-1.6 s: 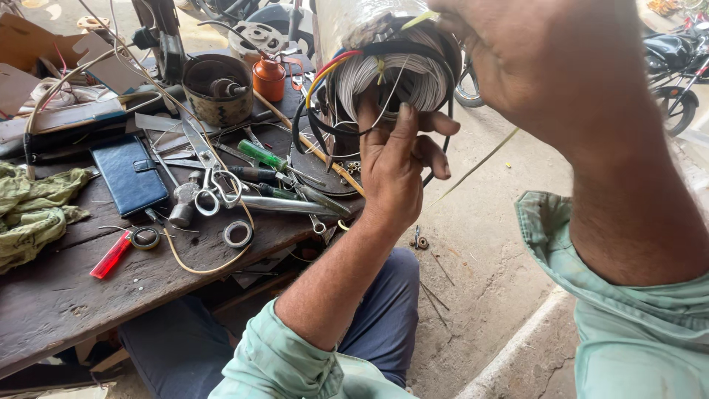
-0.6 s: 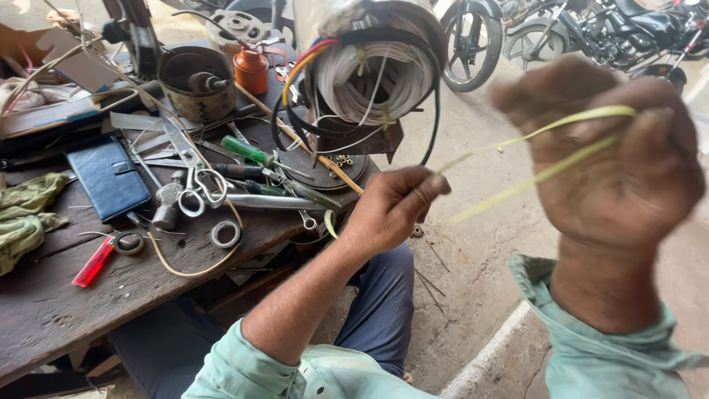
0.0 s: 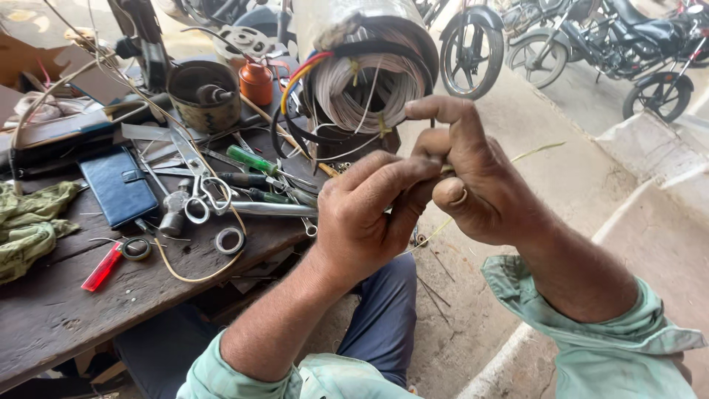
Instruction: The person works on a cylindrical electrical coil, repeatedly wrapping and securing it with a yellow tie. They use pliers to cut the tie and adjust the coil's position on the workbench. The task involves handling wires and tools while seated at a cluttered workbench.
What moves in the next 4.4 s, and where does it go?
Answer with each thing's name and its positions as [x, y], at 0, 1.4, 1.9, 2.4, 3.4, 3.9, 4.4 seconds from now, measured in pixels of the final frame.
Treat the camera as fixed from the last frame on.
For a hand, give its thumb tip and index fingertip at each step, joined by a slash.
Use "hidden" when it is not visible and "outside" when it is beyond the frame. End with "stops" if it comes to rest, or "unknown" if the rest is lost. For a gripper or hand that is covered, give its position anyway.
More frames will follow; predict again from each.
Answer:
yellow tie strip: [449, 172] [442, 136] [451, 160] [454, 144] [384, 83] [378, 97] [390, 96]
left hand: [435, 177]/[431, 153] [386, 89]/[382, 78] [379, 80]/[390, 70] [382, 72]/[395, 83] [394, 140]/[384, 131] [376, 121]/[372, 97] [399, 132]/[400, 125]
right hand: [463, 199]/[422, 117] [406, 53]/[392, 26] [406, 42]/[402, 20] [409, 39]/[429, 20] [413, 79]/[405, 74] [440, 143]/[392, 80] [393, 150]/[407, 89]

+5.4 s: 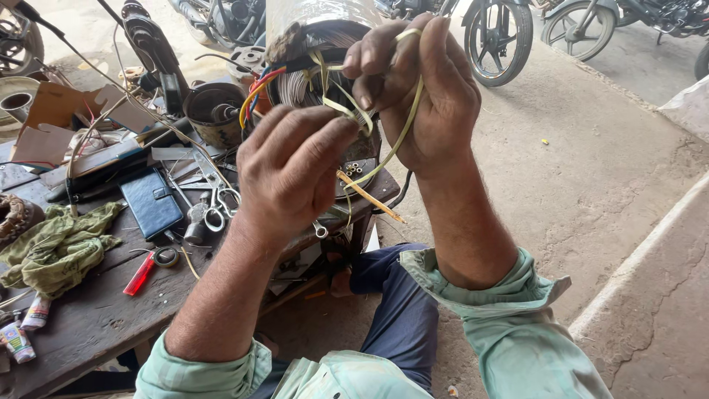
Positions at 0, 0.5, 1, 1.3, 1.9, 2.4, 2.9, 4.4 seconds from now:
yellow tie strip: [360, 111] [351, 69] [390, 93] [348, 47] [314, 65] [318, 71] [318, 62] [374, 29]
cylindrical motor coil with lead wires: [321, 58] [321, 58] [321, 58] [334, 64] [336, 68] [338, 66] [328, 66] [337, 34]
right hand: [452, 26]/[406, 69] [467, 55]/[429, 90] [361, 109]/[379, 95] [367, 74]/[377, 57] [362, 46]/[365, 50] [378, 42]/[372, 28] [346, 48]/[354, 13] [307, 57]/[347, 45]

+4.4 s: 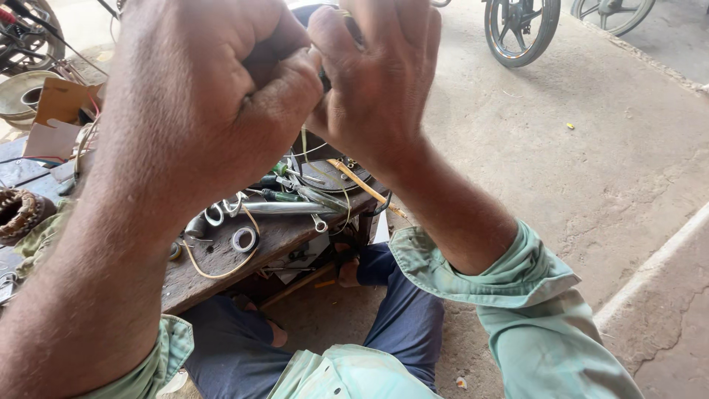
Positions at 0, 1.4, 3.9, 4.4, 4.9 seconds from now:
yellow tie strip: [346, 16] [329, 83] [316, 89] [316, 83] [361, 51]
cylindrical motor coil with lead wires: [310, 22] [296, 58] [316, 69] stops
left hand: [283, 67]/[287, 72] [351, 134]/[349, 132] unknown
right hand: [279, 49]/[322, 34] [330, 42]/[331, 30] [314, 129]/[323, 99] [315, 113]/[323, 103] [333, 44]/[380, 62]

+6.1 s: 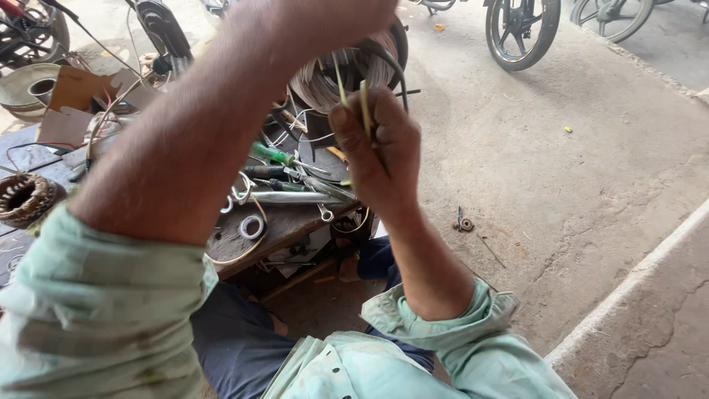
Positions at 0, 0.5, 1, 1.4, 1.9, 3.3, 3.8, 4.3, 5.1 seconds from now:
yellow tie strip: [340, 83] [331, 78] [364, 49] [378, 59] [354, 45] [332, 61] [332, 69] [350, 69] [381, 70]
right hand: [336, 108]/[343, 128] [336, 130]/[336, 138] [382, 89]/[378, 89] [358, 70]/[394, 80] [342, 42]/[406, 63] [344, 109]/[351, 136] [342, 125]/[349, 148] [371, 106]/[372, 114] [348, 78]/[351, 59]

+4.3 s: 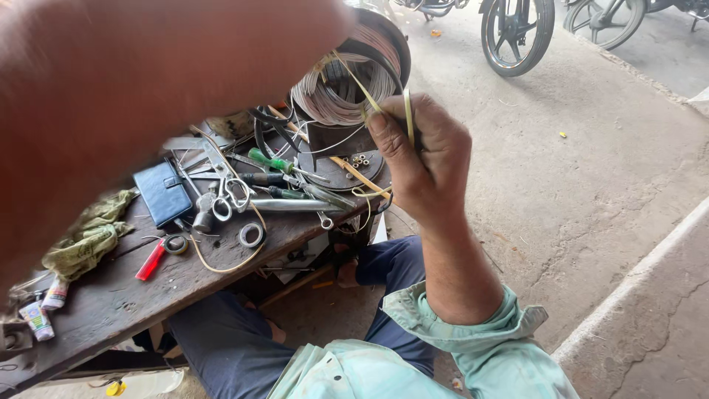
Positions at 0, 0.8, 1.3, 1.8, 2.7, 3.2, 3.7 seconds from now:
yellow tie strip: [357, 82] [388, 83] [379, 73] [346, 80] [380, 90] [384, 91] [354, 57]
left hand: [249, 32]/[244, 24] [353, 84]/[361, 73] [348, 33]/[335, 36] [330, 99]/[344, 51] [341, 97]/[347, 77] [353, 70]/[351, 64] [241, 29]/[234, 35]
right hand: [377, 118]/[377, 126] [354, 91]/[358, 72] [345, 57]/[363, 45] [358, 97]/[349, 87] [361, 120]/[346, 106] [370, 127]/[348, 92] [399, 82]/[396, 79]

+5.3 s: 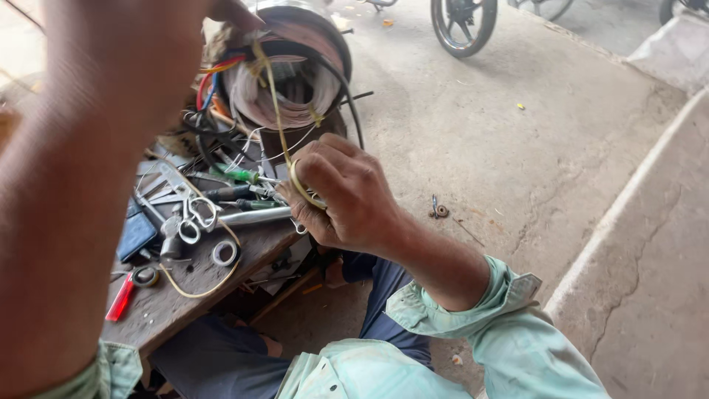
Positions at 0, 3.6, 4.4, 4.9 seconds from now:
yellow tie strip: [275, 105] [336, 170] [363, 157] [383, 160]
large steel scissors: [188, 199] hidden [238, 241] [337, 314]
cylindrical motor coil with lead wires: [288, 64] hidden [254, 1] [310, 68]
right hand: [279, 187]/[301, 188] [171, 235]/[175, 215] [244, 263]/[250, 264] [377, 356]/[364, 343]

